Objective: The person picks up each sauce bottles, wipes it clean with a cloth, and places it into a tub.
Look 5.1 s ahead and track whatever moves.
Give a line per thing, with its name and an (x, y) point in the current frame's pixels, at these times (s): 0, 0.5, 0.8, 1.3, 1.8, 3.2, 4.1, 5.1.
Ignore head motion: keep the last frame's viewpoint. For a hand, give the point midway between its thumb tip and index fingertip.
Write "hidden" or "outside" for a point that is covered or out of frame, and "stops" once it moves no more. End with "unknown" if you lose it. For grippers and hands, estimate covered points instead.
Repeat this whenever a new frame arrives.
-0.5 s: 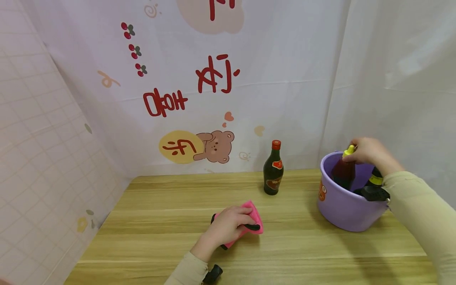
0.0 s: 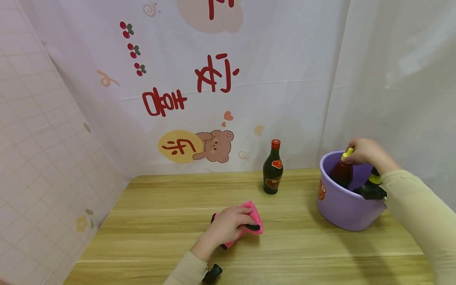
dark green bottle with red cap: (273, 169) (273, 169) (273, 169) (273, 169) (273, 169) (273, 171) (250, 188) (243, 196)
pink cloth with black trim: (242, 224) (241, 223) (241, 221) (240, 215) (234, 210) (230, 205) (221, 192) (226, 193)
left hand: (253, 228) (252, 226) (252, 224) (251, 217) (245, 210) (238, 202) (226, 187) (232, 190)

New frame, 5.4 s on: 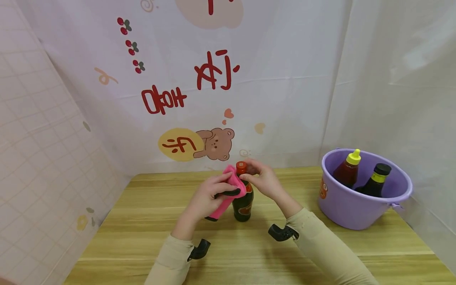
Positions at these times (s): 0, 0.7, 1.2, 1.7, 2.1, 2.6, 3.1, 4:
pink cloth with black trim: (227, 196) (223, 206) (221, 213) (221, 220) (218, 218) (219, 191) (227, 196) (223, 211)
left hand: (232, 194) (227, 208) (228, 215) (230, 220) (226, 218) (225, 191) (232, 198) (228, 213)

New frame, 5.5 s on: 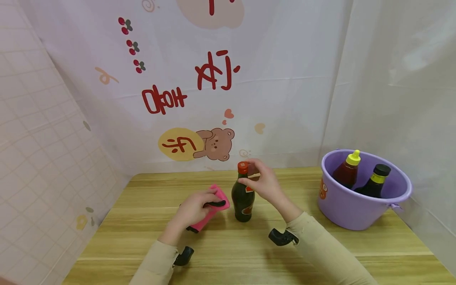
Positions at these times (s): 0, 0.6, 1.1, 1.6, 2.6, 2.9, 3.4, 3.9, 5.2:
pink cloth with black trim: (212, 208) (216, 190) (226, 190) (227, 194) (223, 211) (222, 215) (223, 222) (212, 212) (227, 198)
left hand: (216, 206) (223, 187) (232, 187) (234, 193) (226, 211) (228, 215) (231, 222) (219, 210) (232, 200)

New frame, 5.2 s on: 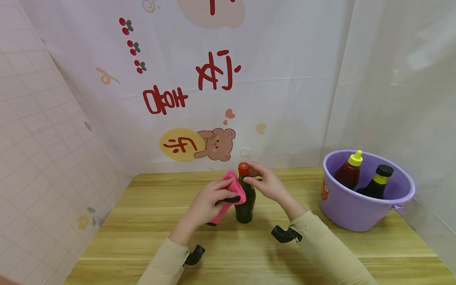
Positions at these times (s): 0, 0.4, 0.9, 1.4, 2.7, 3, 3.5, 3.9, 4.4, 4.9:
pink cloth with black trim: (228, 199) (224, 208) (223, 215) (224, 219) (213, 218) (212, 208) (226, 189) (231, 192) (229, 203) (227, 211)
left hand: (233, 201) (230, 210) (228, 215) (232, 220) (220, 216) (218, 205) (231, 187) (238, 192) (237, 207) (234, 214)

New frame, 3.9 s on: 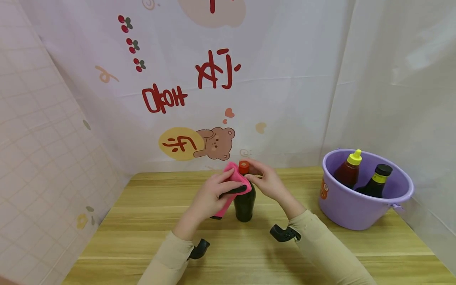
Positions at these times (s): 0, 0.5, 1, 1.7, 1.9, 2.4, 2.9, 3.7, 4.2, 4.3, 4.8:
pink cloth with black trim: (231, 191) (229, 202) (227, 211) (226, 222) (225, 224) (211, 211) (222, 187) (230, 193) (228, 202) (228, 203) (226, 212)
left hand: (238, 191) (237, 206) (234, 213) (236, 224) (237, 225) (222, 208) (230, 184) (237, 193) (235, 205) (235, 206) (232, 213)

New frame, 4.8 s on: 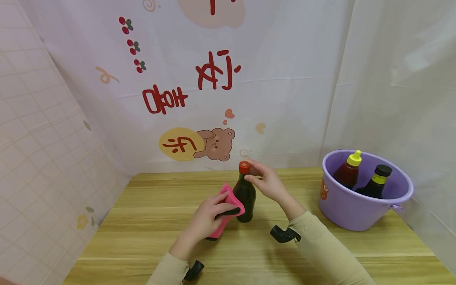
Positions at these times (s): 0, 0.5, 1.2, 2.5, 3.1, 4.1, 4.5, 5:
pink cloth with black trim: (226, 212) (225, 221) (220, 223) (228, 191) (227, 200) (224, 214) (225, 221) (217, 214)
left hand: (232, 214) (236, 224) (229, 222) (237, 190) (235, 201) (233, 216) (236, 222) (227, 214)

